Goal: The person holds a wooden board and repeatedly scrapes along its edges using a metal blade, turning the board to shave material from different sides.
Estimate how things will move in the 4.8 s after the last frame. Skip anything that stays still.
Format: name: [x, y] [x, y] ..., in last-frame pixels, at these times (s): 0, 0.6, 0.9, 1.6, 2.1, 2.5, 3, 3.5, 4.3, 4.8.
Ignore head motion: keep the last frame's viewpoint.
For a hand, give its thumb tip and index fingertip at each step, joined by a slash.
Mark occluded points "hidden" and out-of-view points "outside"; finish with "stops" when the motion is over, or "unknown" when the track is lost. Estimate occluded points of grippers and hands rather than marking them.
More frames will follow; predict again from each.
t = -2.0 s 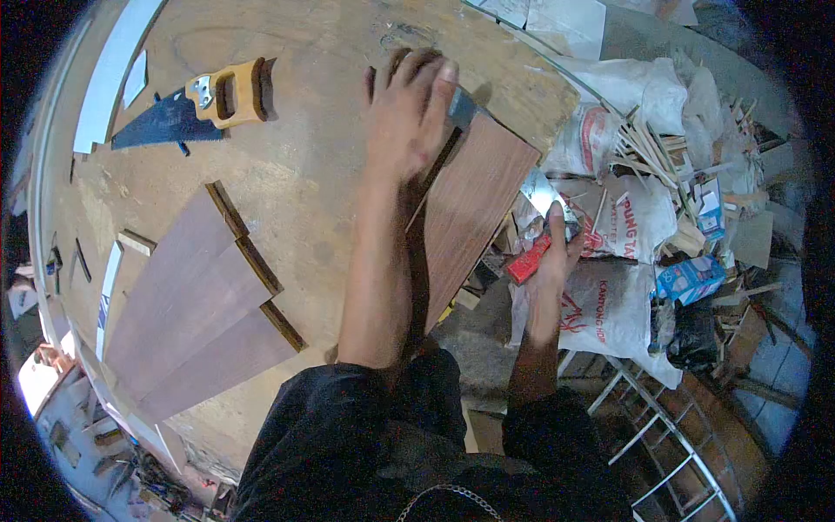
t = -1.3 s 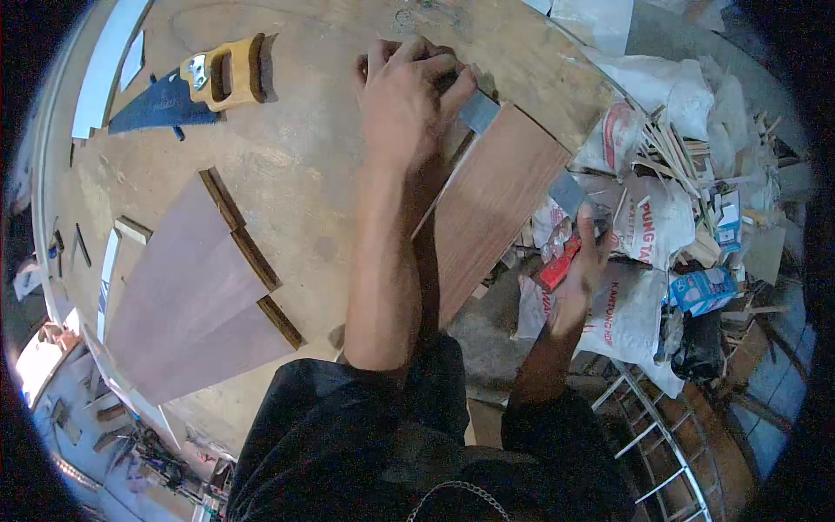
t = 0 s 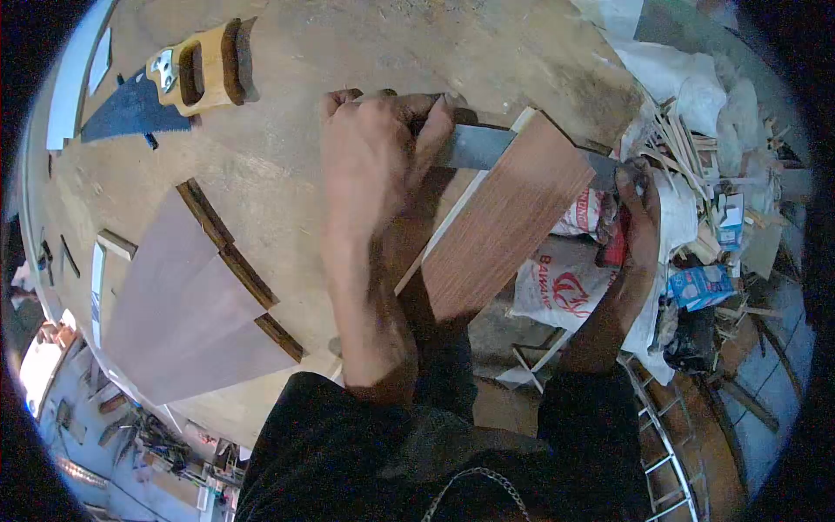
metal try square with red handle: [600, 170] [598, 180] [583, 163] [577, 145] [597, 183] [600, 219] [554, 276] [552, 270] [559, 254] [578, 232]
brown wood-grain laminate strip: [485, 241] [490, 254] [483, 259] [481, 257] [481, 260] [480, 265] [465, 265] [455, 281] stops
left hand: [457, 110]/[449, 121] [483, 156]/[472, 153] [461, 169]/[461, 162] [458, 186]/[460, 175] [464, 165]/[467, 150] [550, 182]/[511, 144] [529, 165]/[482, 159] [496, 199]/[466, 177] [428, 225]/[418, 225] [460, 176]/[432, 172]
right hand: [622, 173]/[627, 161] [620, 180]/[628, 171] [623, 153]/[630, 139] [614, 127]/[620, 106] [625, 182]/[629, 174] [619, 219]/[622, 211] [567, 295]/[566, 280] [568, 270]/[574, 252] [577, 239]/[589, 210] [599, 206]/[606, 191]

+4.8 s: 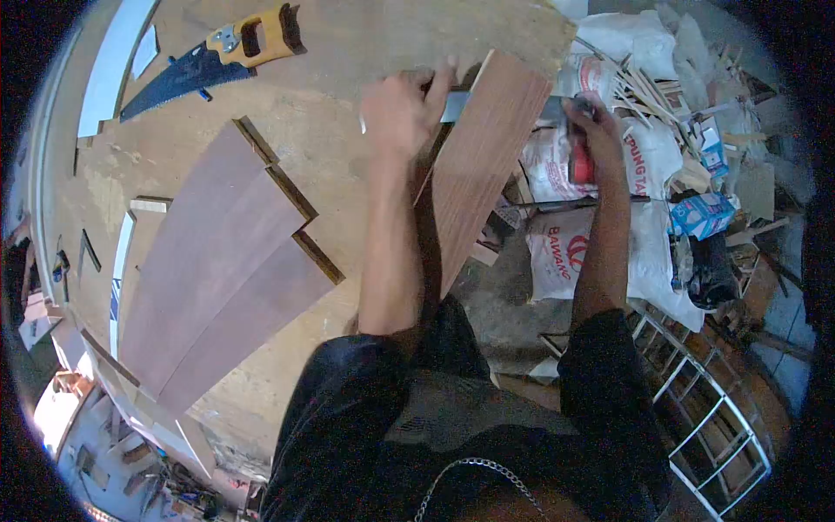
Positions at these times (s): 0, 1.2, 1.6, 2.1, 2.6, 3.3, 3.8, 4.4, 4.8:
metal try square with red handle: [553, 111] [567, 110] [575, 124] [573, 113] [556, 141] [554, 142] [457, 114] [540, 145] [549, 165]
brown wood-grain laminate strip: [467, 189] [491, 175] [498, 173] [502, 155] [497, 159] [490, 158] [478, 178] [476, 187] [478, 200]
left hand: [453, 62]/[435, 81] [470, 78]/[460, 79] [493, 77]/[481, 73] [490, 74]/[472, 69] [508, 74]/[491, 59] [483, 78]/[463, 77] [441, 105]/[430, 99] [444, 111]/[435, 107] [463, 113]/[453, 107]
right hand: [566, 101]/[570, 95] [586, 111]/[584, 112] [591, 128]/[588, 129] [591, 115]/[592, 114] [568, 157]/[568, 160] [570, 150]/[571, 150] [557, 97]/[560, 88] [562, 149]/[566, 141] [566, 162]/[570, 155]

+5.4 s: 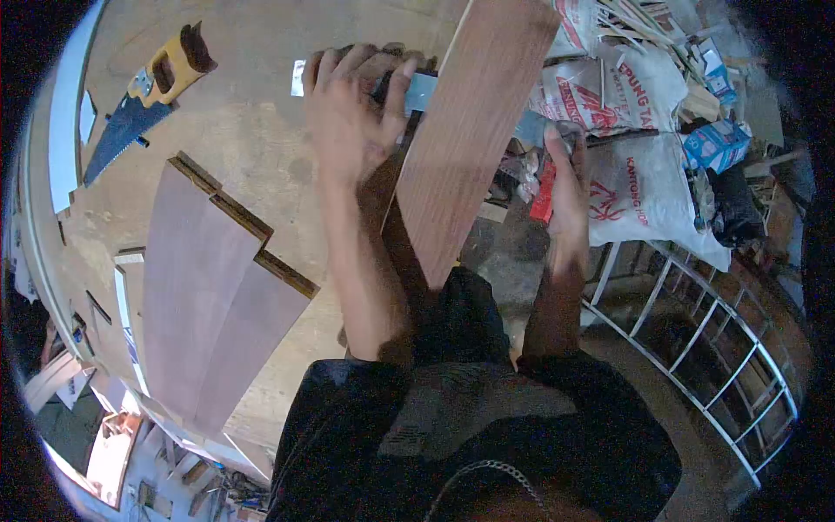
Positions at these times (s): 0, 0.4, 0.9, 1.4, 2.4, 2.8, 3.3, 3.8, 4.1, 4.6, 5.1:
metal try square with red handle: [528, 127] [527, 131] [528, 130] [524, 91] [526, 107] [532, 114] [521, 84] [394, 99] [399, 99] [519, 118] [525, 118]
brown wood-grain laminate strip: [450, 176] [451, 173] [446, 177] [435, 167] [446, 157] [457, 152] [439, 165] [430, 179] [428, 189] [434, 183] [469, 156]
left hand: [412, 62]/[391, 56] [416, 66]/[401, 57] [410, 78]/[377, 47] [394, 46]/[368, 25] [399, 18]/[376, 11] [420, 30]/[396, 6] [358, 74]/[341, 79] [343, 89]/[332, 96] [359, 86]/[342, 93] [367, 76]/[351, 73] [455, 66]/[392, 12]
right hand: [550, 125]/[559, 118] [549, 135]/[542, 133] [548, 133]/[552, 119] [549, 93]/[548, 89] [549, 112]/[556, 101] [556, 127]/[569, 120] [538, 75]/[538, 69] [527, 66]/[530, 61] [547, 106]/[554, 100] [546, 113]/[545, 102] [547, 121]/[553, 113]

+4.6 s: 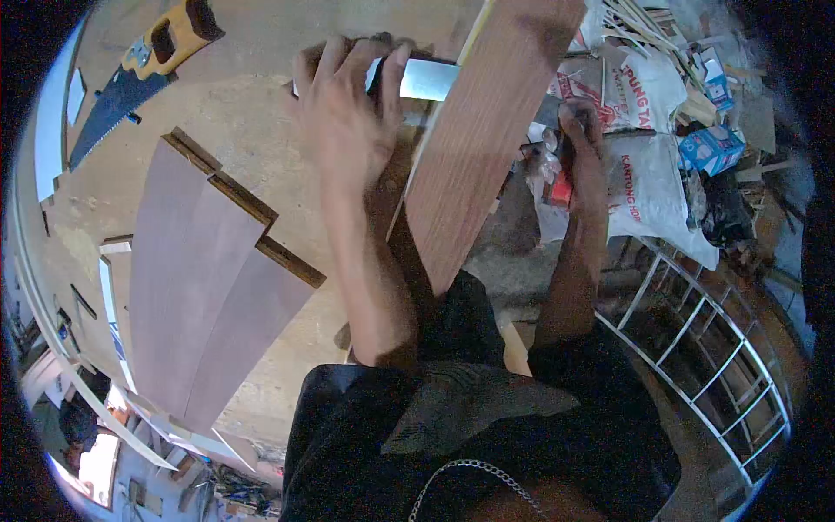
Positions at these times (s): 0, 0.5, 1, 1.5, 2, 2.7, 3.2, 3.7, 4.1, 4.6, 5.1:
metal try square with red handle: [545, 111] [548, 112] [554, 122] [542, 143] [576, 126] [540, 149] [532, 182] [494, 212] [563, 219] [542, 86] [483, 75]
brown wood-grain laminate strip: [461, 170] [500, 145] [567, 35] [562, 28] [566, 29] [586, 49] [597, 62] [583, 55] [581, 75] [410, 49] [380, 131]
left hand: [402, 52]/[380, 48] [497, 53]/outside [567, 80]/outside [565, 74]/outside [569, 87]/outside [603, 86]/outside [610, 96]/outside [583, 95]/outside [576, 85]/outside [490, 74]/outside [484, 112]/[364, 20]
right hand: [566, 109]/[562, 97] [569, 116]/[572, 109] [565, 124]/[562, 119] [554, 159]/[560, 156] [593, 155]/[598, 155] [550, 168]/[559, 165] [556, 222]/[559, 222] [548, 306]/[556, 294] [582, 331]/[586, 329] [592, 130]/[598, 127] [528, 114]/[542, 87]

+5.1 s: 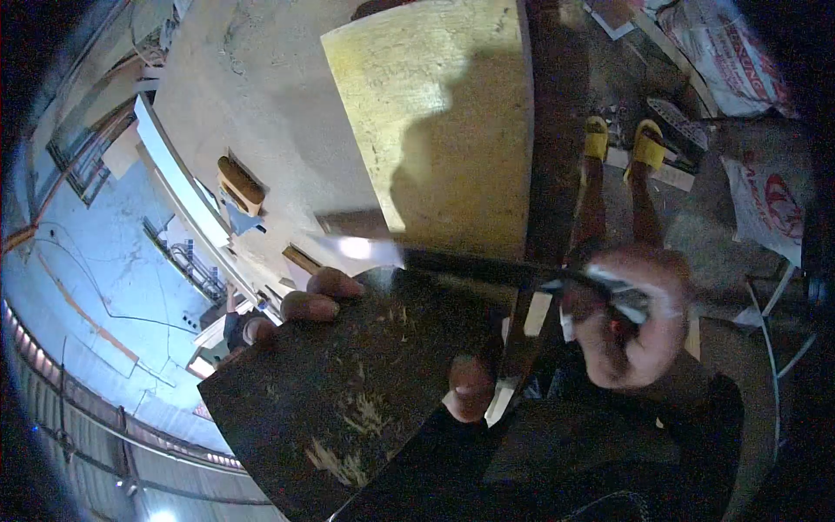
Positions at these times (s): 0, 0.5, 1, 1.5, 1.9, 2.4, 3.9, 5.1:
metal try square with red handle: [476, 268] [508, 293] [571, 225] [590, 162] [594, 164] [590, 144] [619, 186] [645, 214]
brown wood-grain laminate strip: [346, 385] [350, 372] [436, 307] [444, 318] [441, 301] [434, 304] [440, 322] [466, 335]
left hand: [452, 351]/[287, 314] [491, 311]/[291, 211] [341, 246]/[312, 205] [298, 255]/[308, 220] [325, 241]/[329, 213] [327, 242]/[343, 220] [333, 231]/[345, 212] [369, 223]/[378, 187]
right hand: [578, 296]/[602, 259] [576, 334]/[601, 309] [591, 289]/[623, 258] [642, 196]/[679, 153] [631, 192]/[660, 150] [605, 147]/[636, 113] [643, 222]/[687, 171] [656, 270]/[706, 198]

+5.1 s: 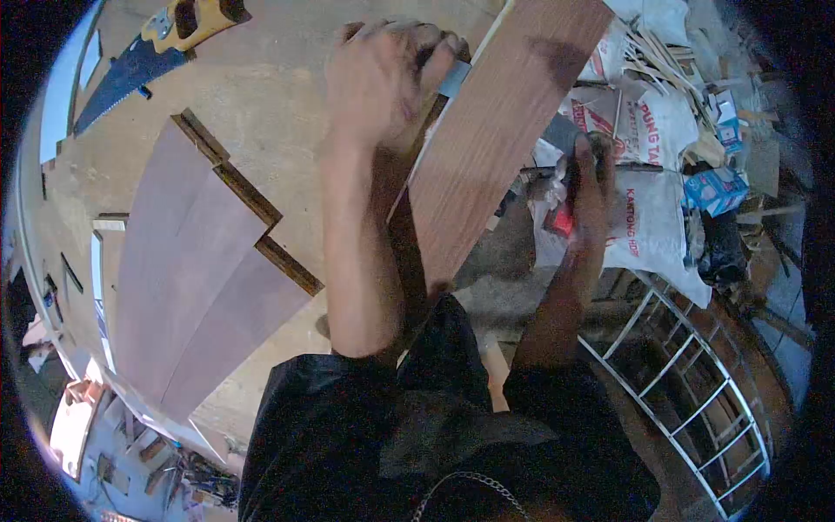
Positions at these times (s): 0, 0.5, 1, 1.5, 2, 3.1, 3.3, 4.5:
metal try square with red handle: [558, 132] [557, 134] [522, 80] [500, 70] [500, 65] [398, 94] [398, 94] [507, 37]
brown wood-grain laminate strip: [472, 170] [474, 157] [419, 280] [440, 252] [432, 276] [403, 347] [418, 315] [425, 75]
long yellow glue-coated board: hidden hidden [336, 486] [387, 488] [391, 487] [346, 493] [345, 497] [398, 497]
left hand: [446, 47]/[443, 40] [447, 41]/[436, 37] [373, 353]/[289, 320] [412, 365]/[345, 406] [401, 388]/[344, 400] [395, 406]/[336, 402] [390, 401]/[329, 401] outside
right hand: [581, 140]/[588, 128] [588, 144]/[602, 138] [575, 102]/[570, 101] [574, 111]/[559, 106] [588, 114]/[558, 94] [397, 403]/[339, 395] [394, 397]/[334, 391] [561, 38]/[544, 28]

